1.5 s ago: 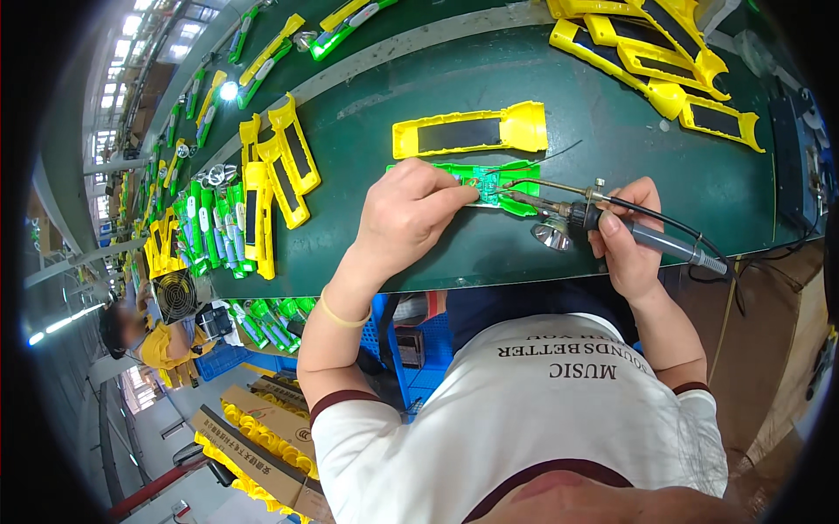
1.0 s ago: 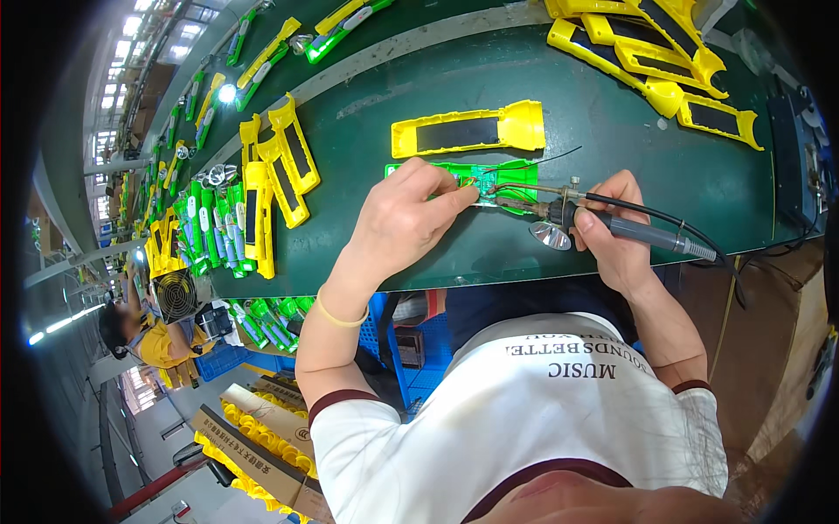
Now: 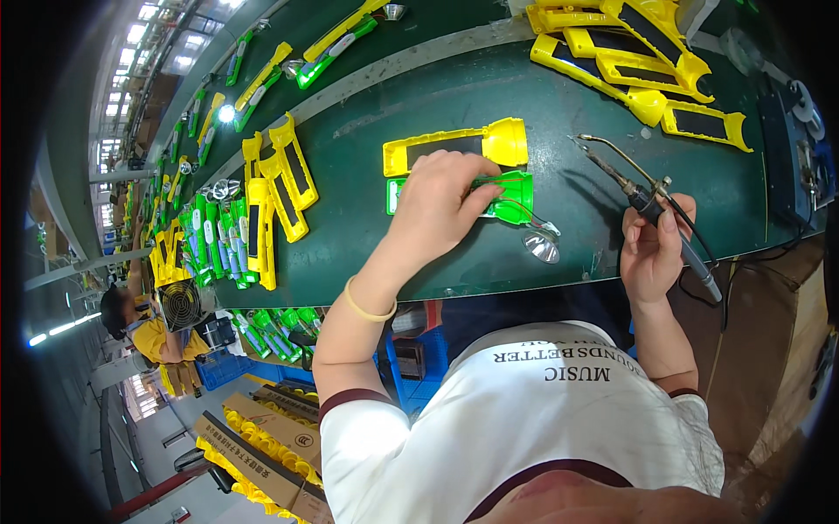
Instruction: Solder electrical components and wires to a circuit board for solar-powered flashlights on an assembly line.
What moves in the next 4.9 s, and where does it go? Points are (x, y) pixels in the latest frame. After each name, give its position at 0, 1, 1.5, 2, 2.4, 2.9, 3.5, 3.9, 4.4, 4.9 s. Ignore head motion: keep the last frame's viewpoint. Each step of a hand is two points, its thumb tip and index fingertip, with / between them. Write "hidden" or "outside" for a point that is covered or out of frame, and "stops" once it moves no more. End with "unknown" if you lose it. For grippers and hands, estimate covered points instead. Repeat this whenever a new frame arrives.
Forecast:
soldering iron with solder feeder: (646, 206) (618, 220) (576, 142) (629, 229) (609, 255) (602, 244) (606, 247) (602, 247) (600, 241) (598, 220)
green flashlight body with circuit board: (469, 196) (472, 224) (475, 233) (477, 256) (478, 254) (477, 253) (482, 250) (481, 250) (482, 244) (479, 242)
yellow flashlight shell with solar panel: (455, 147) (475, 171) (484, 187) (494, 207) (493, 202) stops
left hand: (483, 185)/(481, 166) (480, 190)/(480, 182) (496, 206)/(496, 197) (499, 225)/(502, 215) (495, 230)/(498, 220) (494, 228)/(495, 218) (498, 224)/(501, 214) stops
right hand: (669, 214)/(663, 203) (633, 214)/(638, 206) (586, 140)/(586, 129) (643, 234)/(642, 219) (615, 262)/(634, 242) (593, 255)/(616, 234) (604, 254)/(628, 237) (598, 254)/(619, 236) (595, 247)/(618, 232) (602, 226)/(613, 213)

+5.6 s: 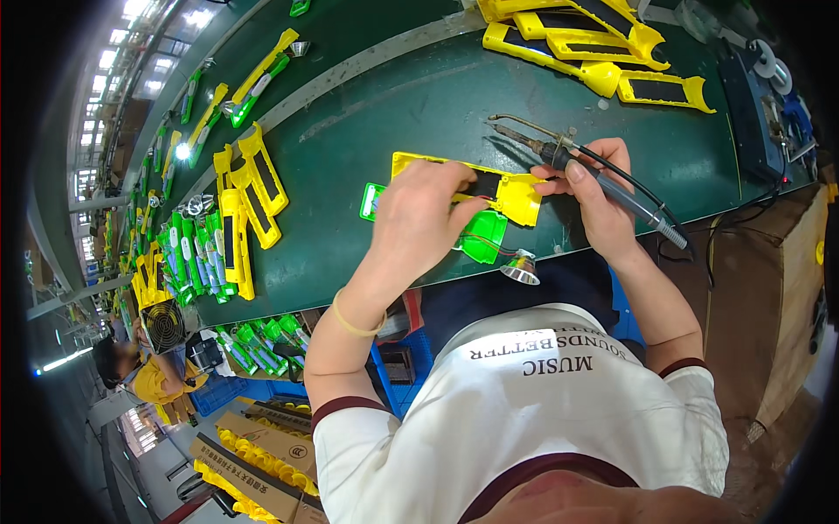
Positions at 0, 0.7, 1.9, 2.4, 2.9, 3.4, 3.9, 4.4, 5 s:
soldering iron with solder feeder: (570, 162) (519, 188) (572, 195) (674, 177) (757, 120) (750, 148) (769, 173) (712, 154) (569, 135)
green flashlight body with circuit board: (461, 227) (461, 227) (461, 227) (440, 238) (453, 247) (416, 75) (320, 38) stops
yellow flashlight shell with solar panel: (475, 185) (460, 182) (479, 193) (479, 200) (474, 215) (409, 63) (349, 1) stops
green flashlight body with circuit board: hidden hidden hidden hidden hidden outside outside outside (451, 209)
yellow flashlight shell with solar panel: (662, 90) (662, 90) (662, 90) (662, 90) (662, 90) (662, 90) (687, 121) (719, 170) (421, 158)
left hand: (469, 197)/(463, 184) (405, 176)/(406, 167) (417, 190)/(422, 182) (419, 192)/(419, 185) (414, 244)/(424, 191) (354, 96)/(350, 75) outside (308, 12)/(286, 8) (411, 230)/(406, 186)
right hand: (571, 165)/(581, 157) (509, 188)/(534, 175) (587, 187)/(587, 181) (690, 175)/(682, 167) (777, 138)/(754, 100) (764, 159)/(740, 129) (783, 217)/(756, 179) (783, 243)/(779, 214) (626, 131)/(575, 114)

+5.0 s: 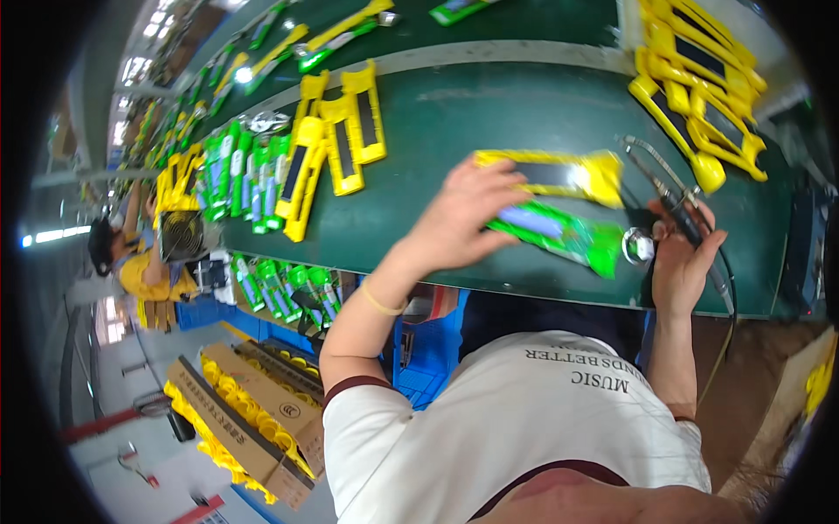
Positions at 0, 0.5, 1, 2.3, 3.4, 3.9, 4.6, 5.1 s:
soldering iron with solder feeder: (679, 214) (694, 246) (640, 245) (627, 251) (652, 244) (649, 252) (629, 255) (656, 248)
green flashlight body with circuit board: (557, 233) (541, 204) stops
yellow flashlight shell with solar panel: (551, 176) (546, 154) stops
left hand: (510, 237)/(526, 196) (500, 225)/(507, 182) (535, 213)/(536, 204) (529, 206)/(531, 200) (523, 212)/(520, 187) (525, 211)/(540, 201) (520, 219)/(545, 211) (524, 219)/(547, 209)
right hand: (724, 234)/(689, 198) (711, 256)/(708, 239) (646, 244)/(659, 240) (623, 250)/(640, 246) (664, 246)/(668, 240) (660, 255)/(666, 247) (626, 255)/(640, 251) (667, 253)/(672, 246)

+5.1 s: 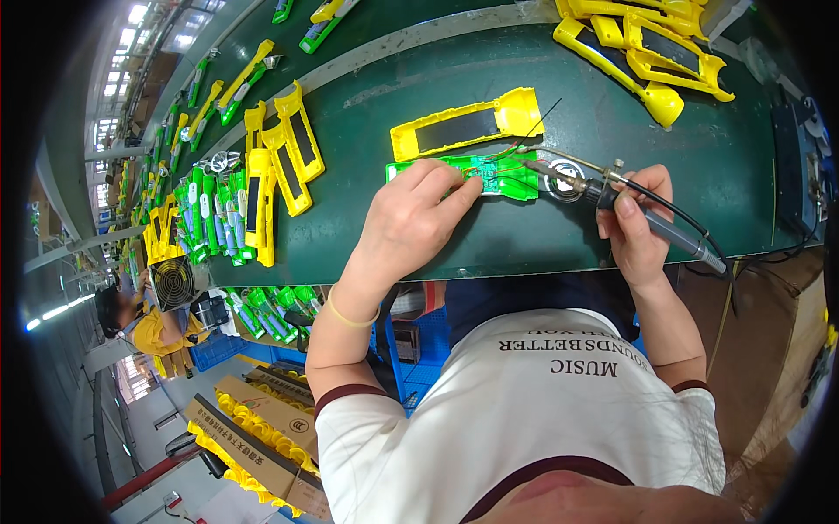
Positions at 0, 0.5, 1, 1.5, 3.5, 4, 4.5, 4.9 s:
soldering iron with solder feeder: (608, 196) (655, 178) (638, 190) (609, 192) (599, 172) (599, 182) stops
green flashlight body with circuit board: (475, 177) (481, 176) (476, 206) (481, 216) stops
yellow flashlight shell with solar panel: (467, 127) (467, 127) (487, 151) (489, 163) (485, 165) (490, 164) stops
left hand: (458, 198)/(476, 182) (504, 149)/(504, 137) (493, 168)/(498, 156) (496, 180)/(498, 172) stops
right hand: (621, 199)/(629, 190) (678, 183)/(668, 174) (655, 185)/(652, 180) (609, 190)/(628, 181) (602, 191)/(617, 162) (601, 199)/(617, 175) (599, 191)/(617, 173) (601, 184)/(616, 171)

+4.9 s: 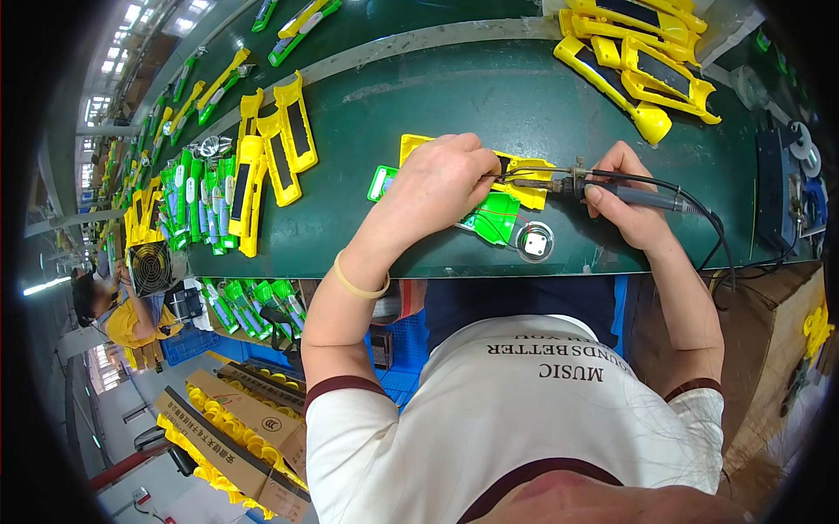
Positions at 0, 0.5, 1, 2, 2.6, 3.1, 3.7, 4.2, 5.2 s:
soldering iron with solder feeder: (585, 189) (591, 144) (600, 160) (542, 190) (545, 194) (653, 149) (588, 118) (709, 204) (666, 197)
green flashlight body with circuit board: (469, 212) (468, 209) (497, 221) (469, 211) stops
yellow flashlight shell with solar panel: (490, 162) (492, 159) (521, 175) (486, 173) (489, 174) (494, 182) (495, 179) outside outside
yellow flashlight shell with solar panel: (610, 86) (610, 86) (610, 86) (610, 86) (610, 86) (603, 80) (548, 77) (611, 127) (597, 135)
right hand: (588, 191)/(603, 180) (597, 138)/(588, 131) (612, 158)/(604, 153) (538, 191)/(562, 190) (548, 196)/(567, 194) (651, 141)/(656, 139) (598, 121)/(590, 111) (727, 238)/(716, 194) (686, 221)/(677, 196)

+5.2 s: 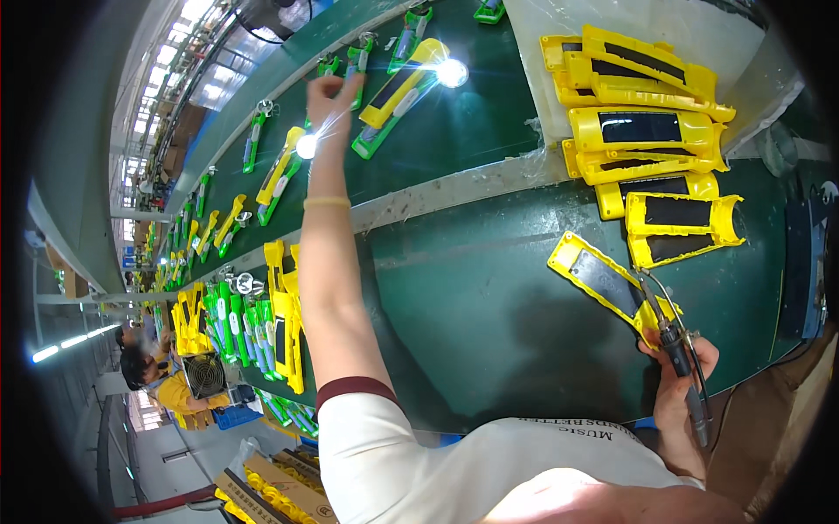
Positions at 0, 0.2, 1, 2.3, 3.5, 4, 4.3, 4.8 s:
soldering iron with solder feeder: (675, 348) (677, 347) (682, 331) (627, 404) (640, 399) (636, 403) (631, 406) (624, 407)
yellow flashlight shell with solar panel: (610, 287) (610, 286) (535, 313) stops
green flashlight body with circuit board: (357, 68) (355, 65) (524, 362) (544, 371) (539, 381) (543, 378) stops
left hand: (361, 80)/(339, 80) (372, 83)/(338, 86) (467, 371)/(460, 330) (521, 383)/(521, 381) (504, 387)/(491, 375) (525, 387)/(537, 383) (522, 390)/(539, 385) (515, 386)/(544, 384)
right hand: (687, 383)/(690, 336) (686, 385)/(691, 336) (709, 340)/(693, 317) (624, 405)/(647, 395) (649, 405)/(658, 388) (645, 408)/(657, 392) (639, 406)/(654, 395) (619, 408)/(641, 395)

